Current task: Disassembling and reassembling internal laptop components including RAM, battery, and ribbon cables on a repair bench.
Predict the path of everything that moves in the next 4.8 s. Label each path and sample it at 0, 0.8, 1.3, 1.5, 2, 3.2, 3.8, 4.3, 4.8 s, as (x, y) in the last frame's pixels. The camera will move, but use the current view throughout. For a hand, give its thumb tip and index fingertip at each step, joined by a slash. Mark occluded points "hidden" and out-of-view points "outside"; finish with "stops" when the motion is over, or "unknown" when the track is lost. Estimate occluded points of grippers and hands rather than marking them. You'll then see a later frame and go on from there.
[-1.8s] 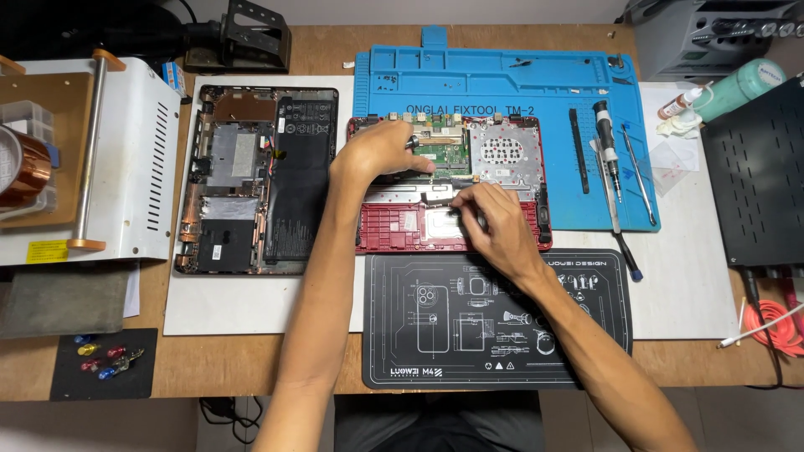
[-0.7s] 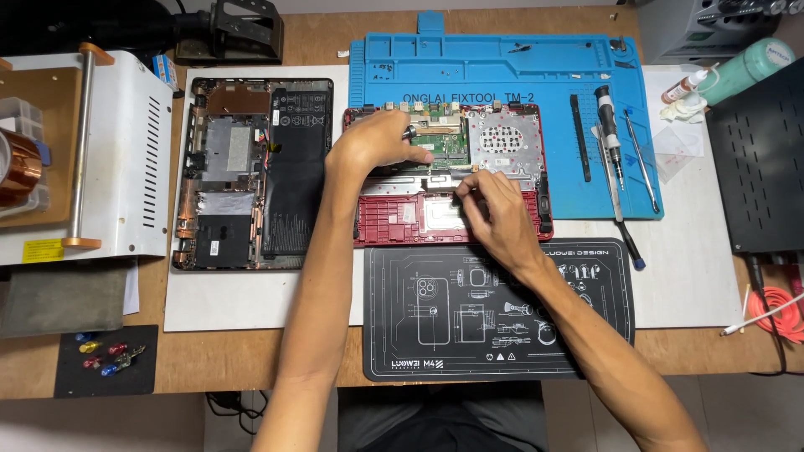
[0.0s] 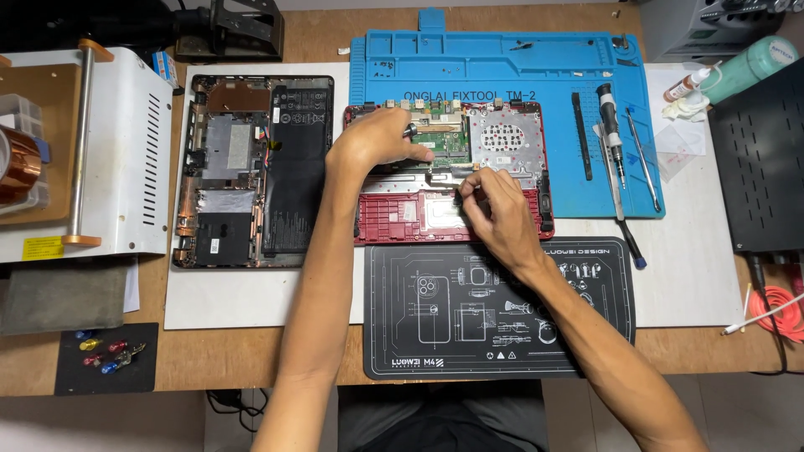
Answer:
black bent ribbon cable: (443, 185) (526, 121) (678, 91) (668, 91) (666, 116) stops
thin metal pry tool: (643, 162) (643, 162) (643, 162) (643, 162) hidden (694, 130) (682, 118) (681, 83) (681, 83)
right hand: (468, 196)/(466, 199) (535, 154)/(527, 149) (655, 132)/(652, 121) (654, 130)/(645, 119) (629, 136)/(637, 137) (676, 139)/(685, 126) (670, 133)/(687, 122) (538, 148)/(538, 138) (544, 146)/(540, 141)

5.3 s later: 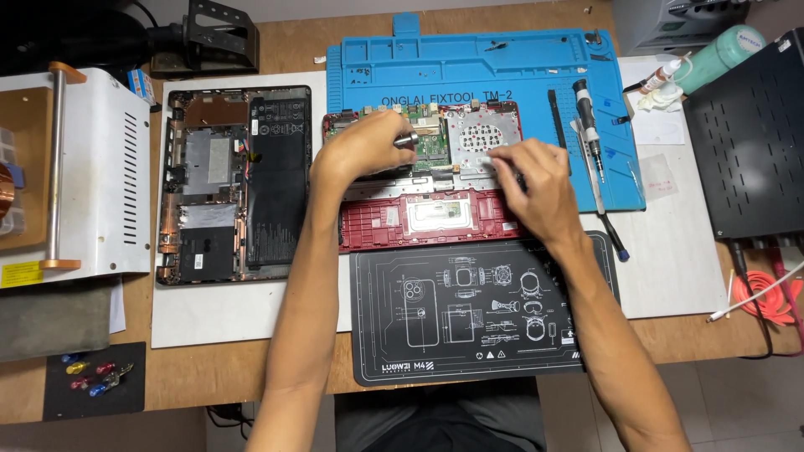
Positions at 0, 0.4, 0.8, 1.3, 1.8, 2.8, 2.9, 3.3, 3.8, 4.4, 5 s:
dark precision screwdriver with silver cap: (403, 139) (414, 166) (416, 167) (416, 168) (410, 165) (409, 162) (410, 162) (411, 162) (420, 173) stops
left hand: (413, 155)/(406, 149) (416, 185)/(418, 173) (418, 189)/(423, 179) (416, 185)/(421, 179) (415, 184)/(420, 179) (406, 176)/(405, 178) (407, 175)/(406, 176) (413, 180)/(412, 180) (418, 191)/(408, 194) stops
right hand: (493, 162)/(487, 157) (457, 184)/(453, 173) (456, 179)/(453, 172) (457, 178)/(456, 174) (456, 178)/(456, 172) (457, 178)/(456, 173) (458, 178)/(456, 172) (455, 179)/(457, 176) (452, 190)/(457, 191) stops

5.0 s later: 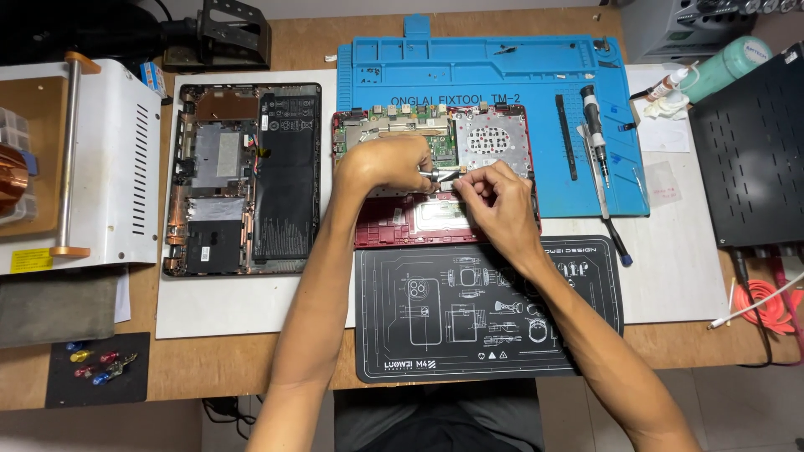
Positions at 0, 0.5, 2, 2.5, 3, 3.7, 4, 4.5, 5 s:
dark precision screwdriver with silver cap: (430, 175) (428, 173) (461, 142) (506, 173) (507, 193) (583, 169) (568, 170) (577, 163) (596, 156)
left hand: (428, 191)/(411, 191) (426, 187)/(409, 187) (463, 159)/(475, 128) (509, 195)/(505, 187) (506, 214)/(514, 195) (492, 177)/(494, 151) (529, 223)/(527, 173) (535, 233)/(530, 166) (534, 231)/(531, 165)
right hand: (457, 186)/(462, 187) (456, 188)/(461, 190) (469, 193)/(456, 192) (458, 196)/(472, 199) (471, 193)/(475, 193) (584, 132)/(558, 144) (562, 131)/(546, 151) (575, 125)/(552, 150) (596, 123)/(565, 147)

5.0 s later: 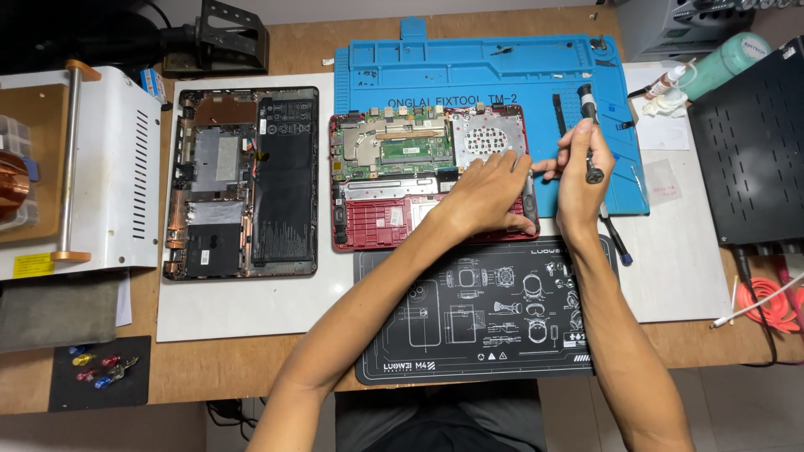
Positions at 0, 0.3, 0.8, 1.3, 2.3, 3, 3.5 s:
dark precision screwdriver with silver cap: (590, 156) (579, 162) (566, 166) (557, 171) (520, 203) (380, 194) (370, 189)
left hand: (530, 232)/(526, 166) (530, 231)/(526, 167) (523, 197)/(531, 154) (527, 178)/(516, 177) (343, 148)/(344, 150) (339, 193)/(337, 184) (338, 192)/(338, 183)
right hand: (590, 123)/(559, 147) (575, 126)/(546, 148) (555, 128)/(539, 150) (542, 131)/(530, 154) (489, 179)/(495, 179) (358, 199)/(371, 201) (365, 196)/(364, 195)

